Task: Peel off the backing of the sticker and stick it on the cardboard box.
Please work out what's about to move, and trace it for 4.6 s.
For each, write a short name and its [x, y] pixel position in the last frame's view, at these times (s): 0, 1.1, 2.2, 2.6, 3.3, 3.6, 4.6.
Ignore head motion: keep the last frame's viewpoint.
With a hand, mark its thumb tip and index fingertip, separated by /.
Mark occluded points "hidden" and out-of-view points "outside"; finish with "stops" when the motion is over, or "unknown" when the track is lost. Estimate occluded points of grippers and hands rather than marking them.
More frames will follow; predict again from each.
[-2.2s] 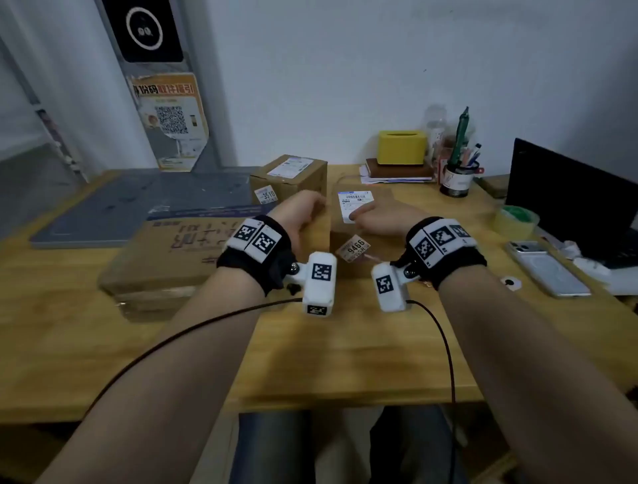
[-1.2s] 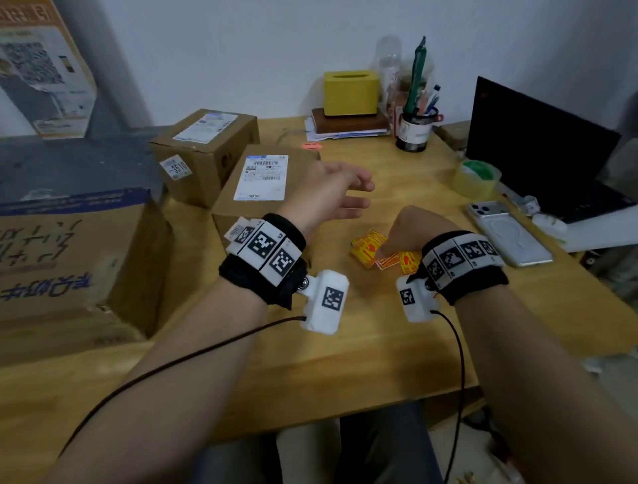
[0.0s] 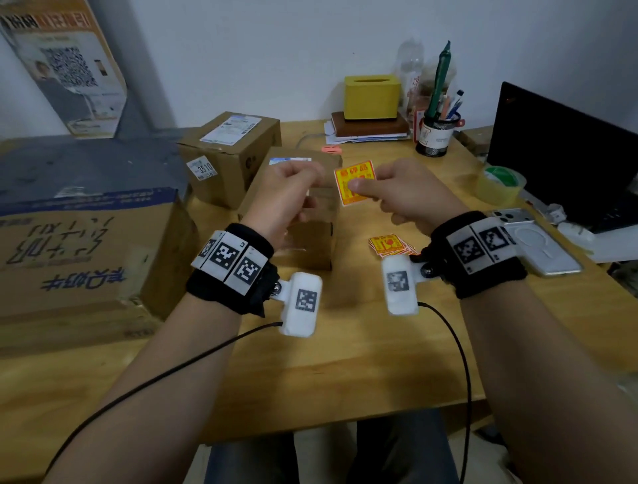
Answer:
yellow and red fragile sticker: [356, 183] [295, 186] [288, 194] [293, 194] [293, 179] [308, 170] [377, 154]
white sticker backing paper: hidden hidden hidden hidden [277, 181] [276, 178] [365, 276]
left hand: [317, 174]/[323, 172] [269, 173]/[280, 188] [275, 176]/[284, 196] [280, 174]/[283, 190] [264, 176]/[270, 187] [255, 177]/[264, 185] [350, 183]/[355, 183]
right hand: [351, 182]/[356, 195] [296, 178]/[317, 158] [292, 184]/[295, 192] [290, 180]/[293, 190] [307, 171]/[304, 182] [324, 166]/[321, 173] [400, 152]/[397, 162]

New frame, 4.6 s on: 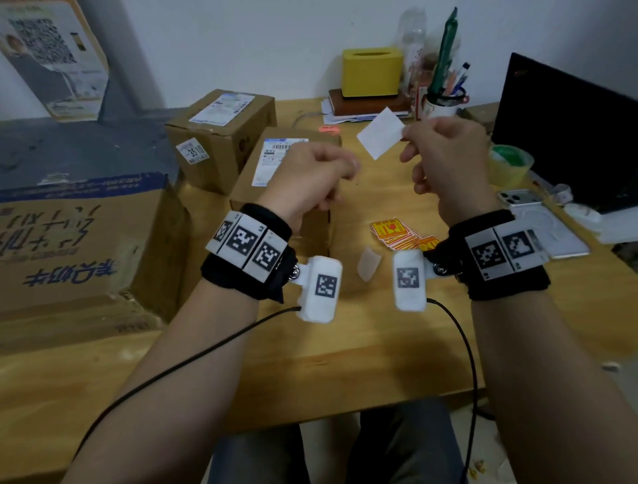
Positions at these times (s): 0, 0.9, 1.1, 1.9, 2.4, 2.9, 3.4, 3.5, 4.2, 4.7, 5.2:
yellow and red fragile sticker: [381, 133] [302, 150] [300, 151] [312, 183] [314, 184] [314, 186] stops
left hand: [352, 165]/[357, 165] [280, 148]/[288, 143] [276, 145]/[285, 143] [268, 190]/[272, 172] [278, 188]/[291, 173] [277, 189]/[290, 159] [279, 189]/[292, 166] [280, 190]/[292, 167] [287, 195]/[299, 177] [283, 195]/[299, 179] [286, 194]/[286, 175]
right hand: [406, 130]/[403, 141] [319, 137]/[319, 145] [309, 148]/[312, 160] [314, 171]/[320, 182] [314, 177]/[327, 185] [316, 179]/[329, 186] [316, 179]/[325, 186] [316, 179]/[325, 186] [317, 183]/[326, 185] [311, 184]/[340, 178] [321, 148]/[305, 175]

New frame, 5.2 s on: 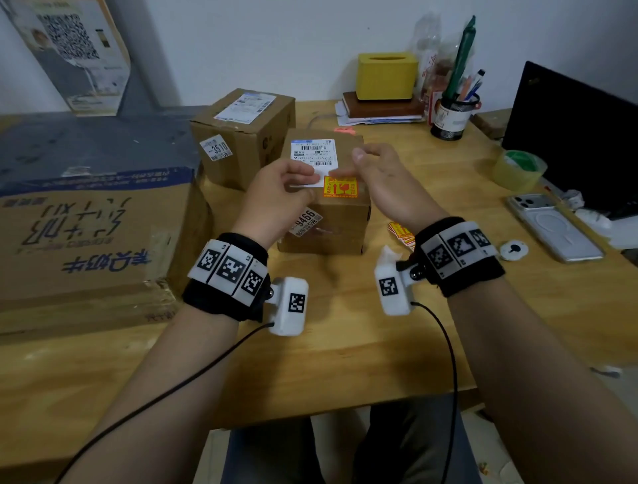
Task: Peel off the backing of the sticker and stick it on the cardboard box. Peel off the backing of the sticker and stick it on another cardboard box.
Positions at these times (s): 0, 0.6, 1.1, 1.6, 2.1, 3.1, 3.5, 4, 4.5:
small cardboard box labeled 9466: [325, 193] [325, 193] [325, 193] [325, 193] [325, 193] [325, 193] [338, 186] [370, 146] [382, 132]
yellow and red fragile sticker: [341, 187] [340, 189] [341, 187] [341, 187] [340, 187] [340, 186] [354, 177] [388, 138] [416, 118]
left hand: [312, 191]/[314, 172] [311, 190]/[311, 171] [311, 189]/[312, 173] [310, 189]/[311, 173] [311, 190]/[311, 174] [306, 192]/[305, 169] [306, 185]/[311, 171] [345, 146]/[346, 133] [288, 99]/[296, 84]
right hand: [351, 147]/[335, 173] [347, 164]/[322, 186] [357, 165]/[331, 176] [361, 173]/[340, 162] [372, 178]/[361, 151] [374, 167]/[355, 169] [346, 197]/[352, 168] [385, 147]/[391, 127] [355, 113]/[350, 101]

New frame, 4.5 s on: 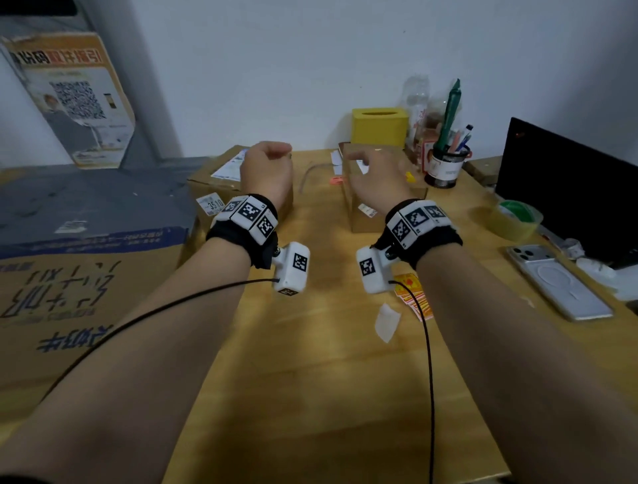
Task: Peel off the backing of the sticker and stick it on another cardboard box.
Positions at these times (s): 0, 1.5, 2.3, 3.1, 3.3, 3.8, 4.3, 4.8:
small cardboard box labeled 3510: [229, 186] [293, 280] [290, 286] stops
yellow and red fragile sticker: hidden hidden [402, 290] [452, 301] [451, 293] [359, 243] [316, 263] [323, 257]
left hand: [283, 161]/[291, 146] [285, 269]/[265, 252] [356, 271]/[380, 270] [388, 282]/[416, 286] [388, 283]/[417, 286] [335, 267]/[343, 262] [298, 269]/[316, 274] [301, 275]/[316, 277]
right hand: [349, 172]/[344, 160] [317, 264]/[326, 275] [402, 293]/[411, 286] [444, 316]/[460, 294] [454, 302]/[458, 285] [362, 263]/[367, 261] [305, 303]/[319, 277] [318, 282]/[322, 276]

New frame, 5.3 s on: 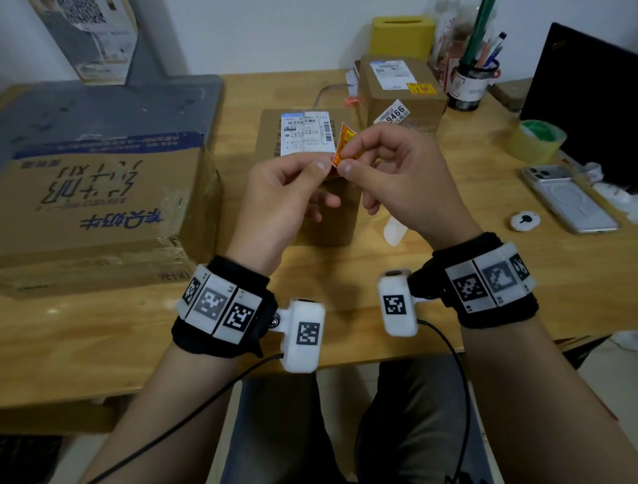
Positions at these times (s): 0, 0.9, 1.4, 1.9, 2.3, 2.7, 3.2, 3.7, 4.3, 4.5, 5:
yellow and red fragile sticker: [344, 144] [349, 146] [348, 146] [353, 171] [353, 171] [353, 174] [352, 175] [356, 192] [338, 160] [339, 159] [343, 157]
left hand: [323, 164]/[337, 161] [330, 165]/[342, 162] [332, 166]/[341, 165] [332, 167]/[344, 170] [333, 167]/[344, 169] [334, 167]/[346, 170] [333, 167]/[345, 172] [333, 169]/[348, 177] stops
right hand: [341, 165]/[346, 159] [346, 162]/[349, 159] [348, 162]/[350, 159] [350, 163]/[348, 165] [350, 164]/[350, 166] [351, 166]/[350, 167] [351, 168]/[350, 169] [347, 169]/[348, 173] [345, 183]/[349, 169] [349, 179]/[346, 166] [351, 180]/[346, 170]

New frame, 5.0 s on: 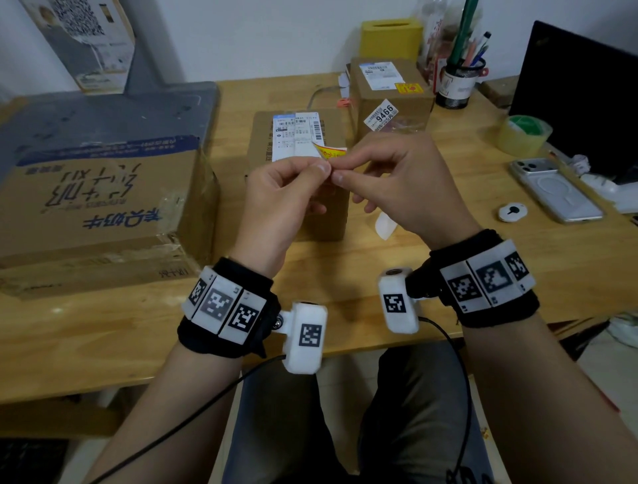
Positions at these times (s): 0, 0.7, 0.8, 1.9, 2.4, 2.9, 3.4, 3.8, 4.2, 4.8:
yellow and red fragile sticker: [330, 153] [343, 188] [343, 188] [342, 186] [342, 185] [336, 169] [341, 169] [347, 170] stops
left hand: [321, 169]/[332, 173] [325, 173]/[335, 177] [326, 172]/[335, 178] [331, 170]/[334, 177] [328, 171]/[331, 176] [323, 170]/[331, 173] [321, 173]/[333, 166] [332, 181]/[339, 176] stops
right hand: [337, 174]/[333, 164] [341, 166]/[339, 176] [340, 165]/[339, 176] [340, 166]/[333, 175] [340, 165]/[333, 174] [337, 172]/[335, 169] [338, 156]/[338, 150] [342, 155]/[346, 159] stops

